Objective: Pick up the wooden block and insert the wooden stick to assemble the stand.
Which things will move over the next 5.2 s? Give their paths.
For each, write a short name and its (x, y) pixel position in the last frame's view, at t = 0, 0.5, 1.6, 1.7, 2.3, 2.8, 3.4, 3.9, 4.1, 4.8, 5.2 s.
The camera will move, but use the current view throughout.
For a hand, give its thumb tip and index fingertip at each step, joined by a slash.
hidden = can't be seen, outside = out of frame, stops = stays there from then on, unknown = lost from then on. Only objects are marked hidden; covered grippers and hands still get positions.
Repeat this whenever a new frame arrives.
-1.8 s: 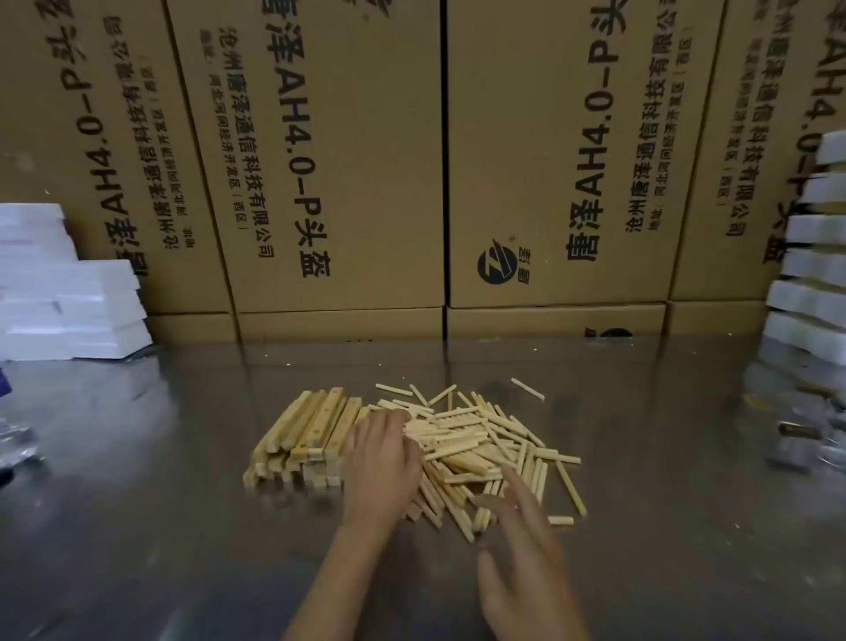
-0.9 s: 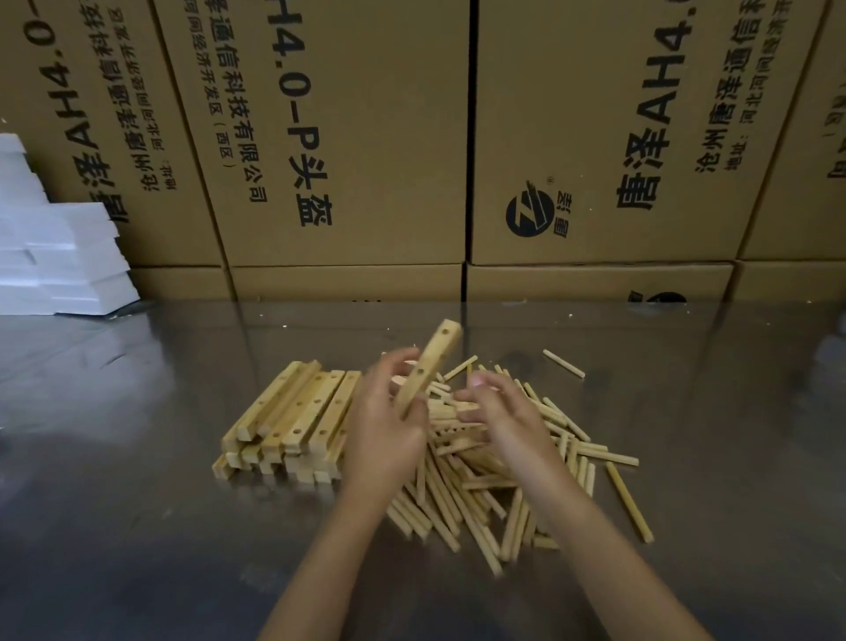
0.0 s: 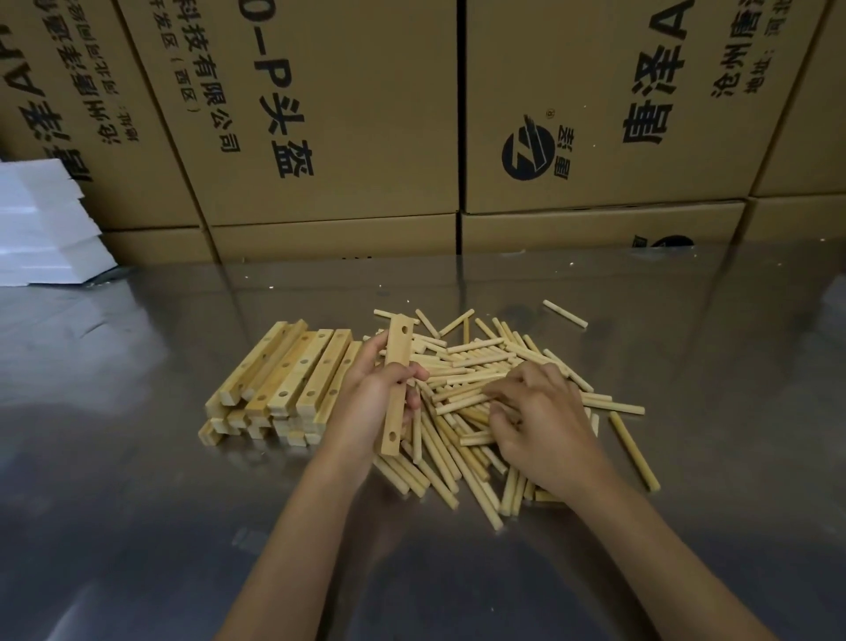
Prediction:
wooden block with holes: (395, 386) (413, 396) (428, 408) (416, 402) (423, 407) (442, 416) (392, 392) (393, 395) (394, 395) (411, 400) (411, 394)
thin wooden stick: hidden (461, 401) (502, 368) (482, 347) (485, 347) (501, 364) (431, 322) (430, 325) (432, 323) (459, 337) (460, 335)
thin wooden stick: hidden hidden hidden hidden (457, 406) (478, 411) (430, 359) (431, 360) (432, 359) (455, 382) (452, 380)
thin wooden stick: hidden hidden hidden hidden hidden hidden (477, 418) (475, 407) (446, 403) (437, 445) (455, 438)
left hand: (411, 370)/(406, 327) (411, 358)/(431, 342) (447, 365)/(457, 340) (430, 362)/(442, 339) (434, 365)/(449, 346) (453, 370)/(467, 347) (395, 356)/(408, 340) (396, 359)/(411, 344) (398, 355)/(415, 342) (408, 355)/(412, 335) (408, 351)/(415, 328)
right hand: (489, 403)/(478, 383) (489, 408)/(479, 406) (498, 363)/(501, 336) (491, 367)/(509, 332) (451, 409)/(439, 390) (467, 411)/(453, 405) (488, 430)/(481, 411) (477, 388)/(480, 389) (444, 411)/(442, 409) (429, 448)/(419, 442) (427, 439)/(419, 427)

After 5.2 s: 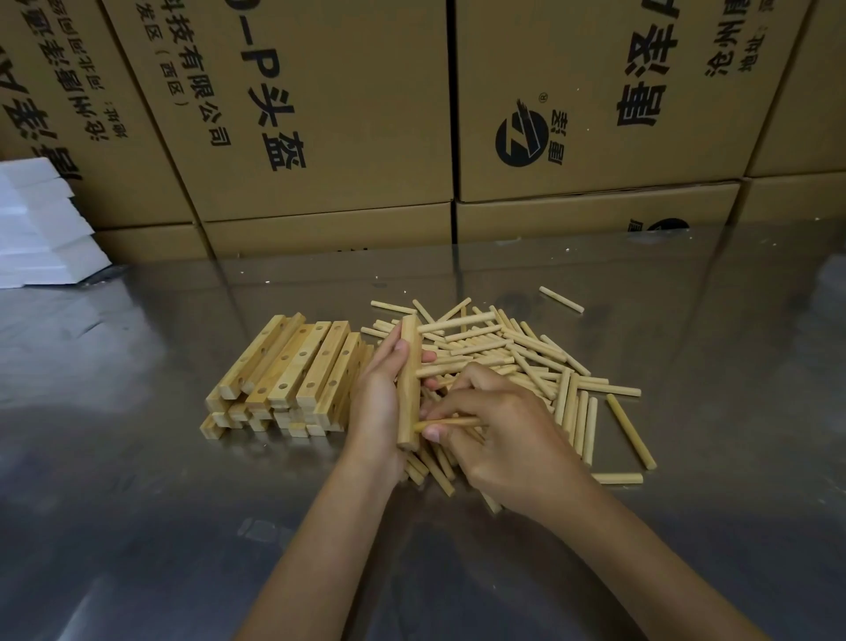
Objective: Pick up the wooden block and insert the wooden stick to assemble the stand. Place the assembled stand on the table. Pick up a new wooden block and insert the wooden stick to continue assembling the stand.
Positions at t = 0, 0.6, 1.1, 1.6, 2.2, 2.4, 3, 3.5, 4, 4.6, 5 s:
wooden block with holes: (408, 382) (395, 379) (408, 384) (405, 381) (404, 367) (455, 346) (659, 350) (664, 356) stops
thin wooden stick: (456, 322) (424, 305) (442, 309) (440, 308) (423, 296) (465, 282) (657, 294) stops
thin wooden stick: (449, 367) (427, 343) (446, 348) (446, 348) (441, 336) (490, 314) (674, 313) stops
thin wooden stick: (452, 423) (462, 376) (451, 399) (454, 399) (466, 383) (518, 350) (692, 335) stops
wooden block with holes: (324, 362) (324, 362) (324, 362) (324, 362) (324, 362) (324, 362) (324, 362) (338, 342) (377, 359) (442, 372) (450, 379)
left hand: (405, 340)/(412, 317) (393, 341)/(408, 328) (408, 345)/(426, 333) (397, 344)/(406, 324) (389, 339)/(395, 317) (426, 347)/(414, 320) (407, 351)/(423, 328) (353, 383)/(331, 341) (387, 363)/(378, 347) (438, 349)/(456, 327) (455, 357)/(471, 332)
right hand: (425, 425)/(418, 414) (443, 379)/(437, 398) (429, 402)/(420, 405) (432, 403)/(423, 401) (409, 411)/(429, 419) (469, 383)/(484, 398) (654, 365)/(681, 381) (555, 362)/(562, 382) (488, 388)/(482, 383) (494, 359)/(480, 340) (511, 353)/(500, 337)

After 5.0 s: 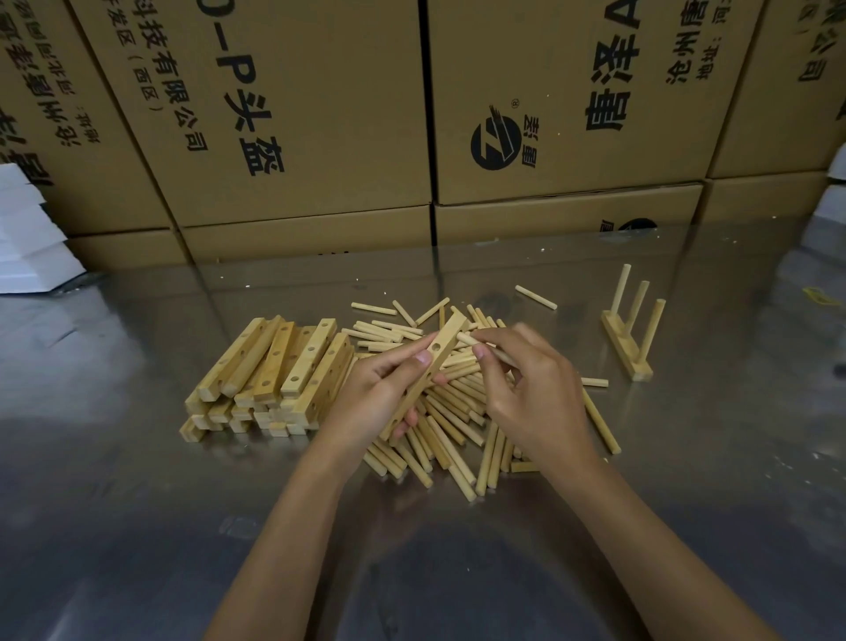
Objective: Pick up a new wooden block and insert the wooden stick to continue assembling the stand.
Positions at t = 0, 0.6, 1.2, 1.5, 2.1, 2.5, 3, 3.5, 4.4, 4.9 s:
wooden block with holes: (424, 374) (425, 386) (378, 365) (380, 368) (381, 371) (391, 372) (406, 370) stops
thin wooden stick: (486, 350) (490, 356) (433, 303) (434, 306) (437, 311) (451, 318) (469, 327) (469, 334) (462, 316) (467, 323)
thin wooden stick: hidden hidden hidden hidden (431, 422) (430, 366) (444, 369) (446, 375) (438, 364) (443, 370)
left hand: (429, 353)/(444, 328) (432, 361)/(450, 341) (376, 343)/(389, 328) (378, 346)/(394, 332) (379, 348)/(393, 334) (391, 349)/(404, 334) (405, 348)/(413, 332) (407, 354)/(415, 337) (403, 348)/(420, 340) (407, 351)/(423, 341)
right hand: (483, 348)/(472, 333) (489, 354)/(473, 347) (404, 445)/(436, 441) (411, 439)/(434, 436) (437, 426)/(439, 433) (452, 372)/(434, 356) (462, 369)/(445, 374) (459, 370)/(446, 386) (454, 369)/(438, 351) (460, 374)/(440, 370)

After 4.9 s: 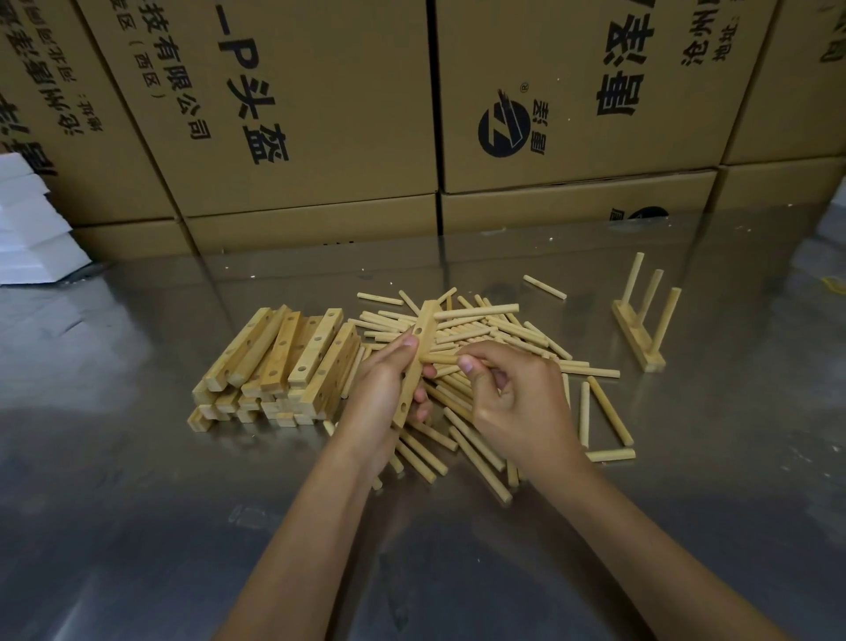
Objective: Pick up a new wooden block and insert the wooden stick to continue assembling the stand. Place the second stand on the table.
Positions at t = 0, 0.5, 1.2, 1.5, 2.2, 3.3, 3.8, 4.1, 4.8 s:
wooden block with holes: (415, 363) (409, 359) (380, 357) (390, 354) (408, 357) (616, 336) (619, 336) (620, 343) (620, 343)
thin wooden stick: (476, 312) (464, 304) (415, 286) (430, 282) (451, 289) (616, 280) (621, 280) (614, 282) (614, 282)
thin wooden stick: (452, 359) (458, 349) (417, 324) (430, 327) (452, 333) (629, 298) stops
thin wooden stick: hidden hidden hidden (431, 397) (466, 380) (645, 320) (652, 322) (647, 330) (647, 330)
wooden block with holes: (328, 363) (328, 363) (328, 363) (328, 363) (328, 363) (328, 363) (337, 346) (341, 336) (365, 342)
left hand: (415, 340)/(431, 330) (403, 335)/(418, 320) (372, 337)/(388, 325) (384, 331)/(404, 324) (399, 334)/(416, 322) (464, 357)/(445, 313) (370, 341)/(376, 308) (333, 378)/(331, 342) (355, 360)/(356, 316)
right hand: (469, 364)/(450, 360) (456, 351)/(465, 311) (451, 422)/(460, 431) (419, 398)/(413, 397) (421, 385)/(430, 363) (617, 355)/(631, 369) (614, 356)/(636, 371) (536, 353)/(554, 382) (410, 432)/(386, 416)

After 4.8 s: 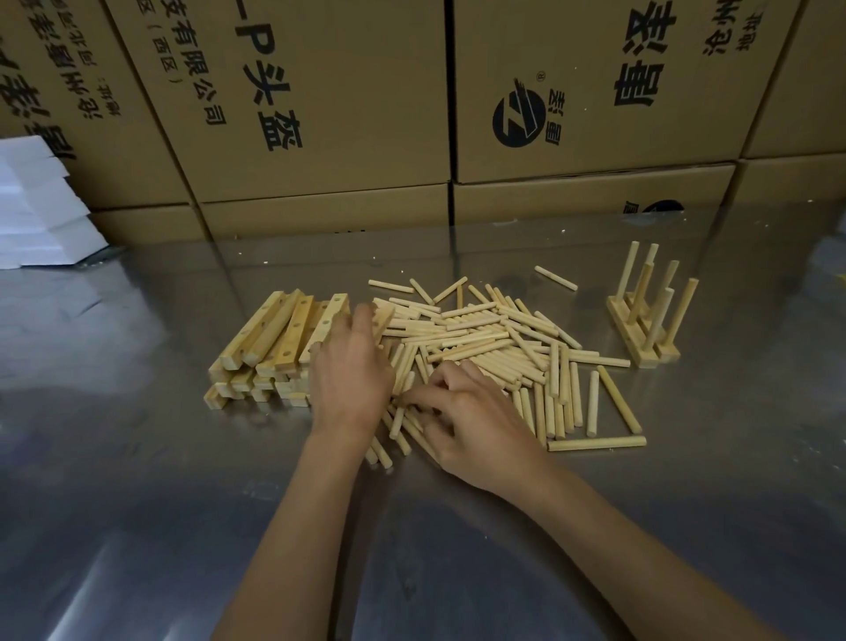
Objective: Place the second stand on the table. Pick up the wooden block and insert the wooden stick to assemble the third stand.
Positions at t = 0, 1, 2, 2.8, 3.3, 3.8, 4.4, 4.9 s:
wooden block with holes: (378, 325) (436, 364) (400, 356) (408, 359) (425, 364) (370, 344) (379, 348) (379, 348)
thin wooden stick: hidden (504, 321) (461, 300) (471, 304) (488, 312) (414, 280) (424, 285) (423, 286)
thin wooden stick: hidden hidden hidden (457, 356) (463, 356) (415, 316) (424, 323) (424, 324)
left hand: (367, 343)/(369, 300) (455, 339)/(465, 298) (407, 320)/(419, 295) (420, 326)/(434, 304) (432, 331)/(449, 305) (369, 313)/(377, 291) (380, 315)/(390, 292) (376, 317)/(383, 294)
right hand: (420, 414)/(396, 398) (498, 321)/(489, 304) (474, 364)/(498, 371) (452, 358)/(443, 351) (470, 354)/(459, 361) (426, 420)/(454, 430) (446, 370)/(435, 368) (449, 360)/(437, 368)

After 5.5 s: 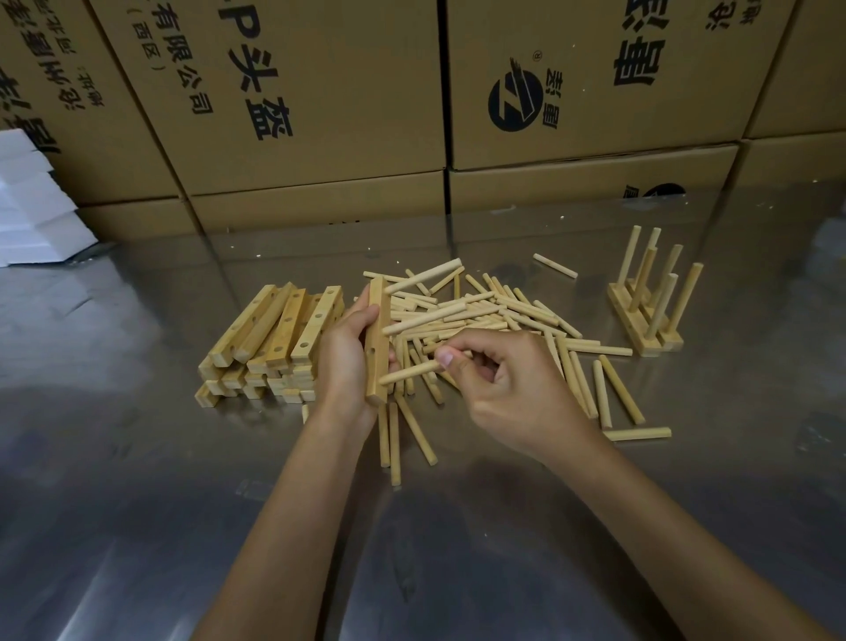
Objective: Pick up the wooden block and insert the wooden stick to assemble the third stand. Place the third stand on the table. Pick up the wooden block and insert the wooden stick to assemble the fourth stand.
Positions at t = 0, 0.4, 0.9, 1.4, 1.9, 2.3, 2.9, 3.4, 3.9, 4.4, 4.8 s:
wooden block with holes: (377, 341) (392, 324) (547, 296) (616, 310) (608, 303) (613, 316) stops
thin wooden stick: (423, 276) (417, 251) (528, 232) (614, 254) (602, 254) stops
thin wooden stick: (424, 319) (437, 289) (558, 255) (634, 273) (627, 275) stops
thin wooden stick: (416, 370) (461, 331) (591, 283) (655, 294) (653, 286) (648, 298) stops
wooden block with holes: (316, 322) (316, 322) (316, 322) (316, 322) (339, 310) (490, 328) (315, 311) (327, 333) (403, 372) (421, 377) (399, 357)
thin wooden stick: hidden hidden hidden hidden hidden hidden hidden (396, 356) (476, 330) (496, 335) (466, 298)
left hand: (375, 309)/(380, 283) (384, 291)/(365, 267) (429, 295)/(395, 281) (388, 309)/(388, 290) (317, 340)/(320, 313) (488, 349)/(490, 309) (310, 270)/(299, 250) (334, 279)/(353, 259) (429, 312)/(444, 299) (451, 322)/(465, 301) (410, 297)/(425, 284)
right hand: (443, 356)/(433, 372) (408, 362)/(418, 368) (563, 328)/(573, 332) (623, 328)/(635, 338) (623, 303)/(621, 330) (522, 310)/(509, 331) (350, 411)/(357, 417) (393, 368)/(404, 385) (478, 333)/(469, 325) (495, 332)/(479, 333) (479, 318)/(509, 300)

